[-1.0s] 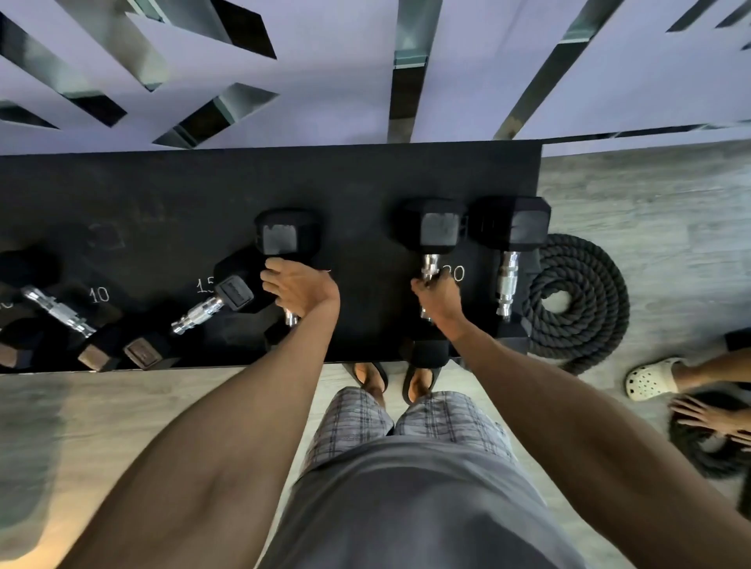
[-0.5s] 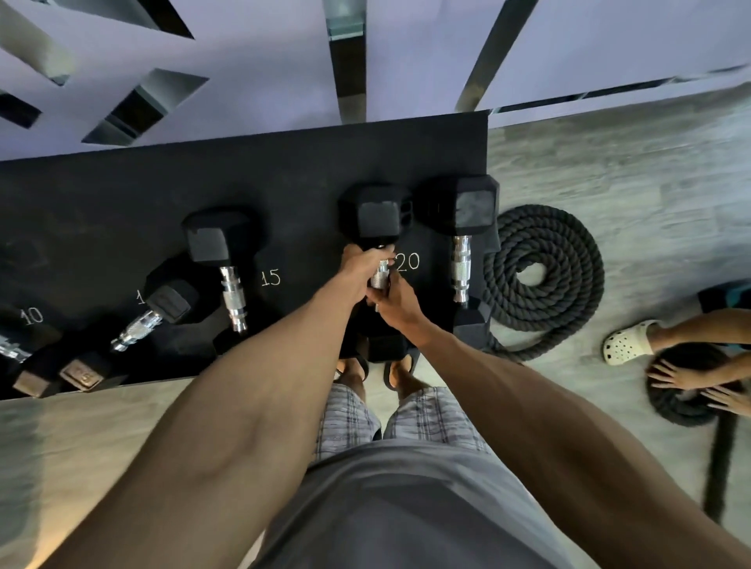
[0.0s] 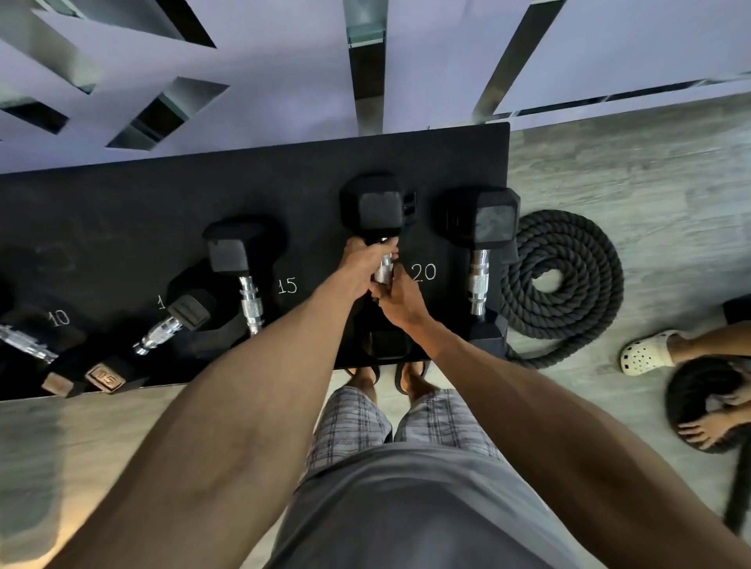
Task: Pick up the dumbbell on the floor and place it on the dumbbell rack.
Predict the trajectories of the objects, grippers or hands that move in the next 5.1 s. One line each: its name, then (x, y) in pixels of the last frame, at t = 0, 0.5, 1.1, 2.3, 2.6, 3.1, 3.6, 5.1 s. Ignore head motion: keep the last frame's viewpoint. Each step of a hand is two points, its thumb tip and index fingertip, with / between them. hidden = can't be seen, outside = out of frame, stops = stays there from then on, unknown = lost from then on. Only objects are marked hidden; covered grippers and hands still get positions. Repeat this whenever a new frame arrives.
large black hex dumbbell (20): (384, 269) (387, 286) (389, 292) stops
medium black hex dumbbell (15): (250, 300) (250, 300) (252, 298) (276, 278) (281, 285) (281, 300) stops
medium black hex dumbbell (15): (158, 334) (158, 334) (158, 334) (158, 334) (158, 334) (158, 334) (161, 333) (156, 298)
left hand: (398, 243)/(390, 247) (396, 267)/(389, 269) (260, 327)/(252, 330) (278, 297)/(280, 295) (283, 303)/(284, 300) (271, 325)/(271, 321) (153, 340)/(160, 340) (159, 320)/(154, 314)
right hand: (369, 285)/(381, 272) (377, 301)/(387, 291) (307, 303)/(307, 307) (263, 261)/(273, 260) (269, 269)/(278, 271) (275, 290)/(289, 285) (205, 346)/(203, 354) (132, 281)/(145, 282)

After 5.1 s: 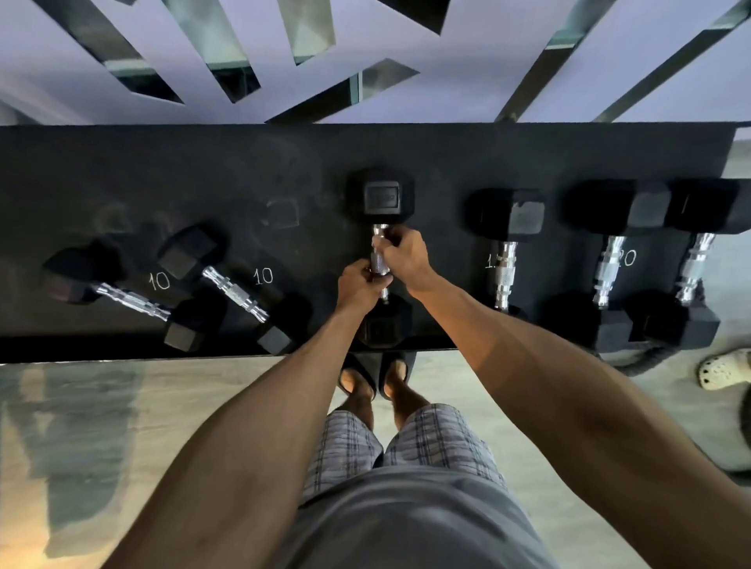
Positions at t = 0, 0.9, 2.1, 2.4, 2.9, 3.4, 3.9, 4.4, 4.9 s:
medium black hex dumbbell (15): (380, 260) (378, 278) stops
small black hex dumbbell (10): (236, 293) (236, 293) (237, 285) (255, 266) (260, 282) (248, 285) stops
small black hex dumbbell (10): (133, 302) (133, 302) (133, 302) (133, 302) (133, 302) (133, 303) (145, 299) (148, 280) (161, 279)
left hand: (390, 282)/(382, 276) (359, 296)/(355, 289) (235, 273)/(235, 275) (258, 246)/(261, 250) (264, 268)/(268, 267) (149, 307)/(165, 305) (112, 291)/(120, 288) (123, 252)/(128, 257) (147, 252)/(147, 258)
right hand: (376, 239)/(379, 243) (382, 261)/(395, 265) (249, 308)/(255, 299) (253, 287)/(262, 282) (258, 303)/(265, 304) (209, 310)/(206, 300) (150, 316)/(161, 305) (144, 302)/(153, 296) (146, 304)/(161, 298)

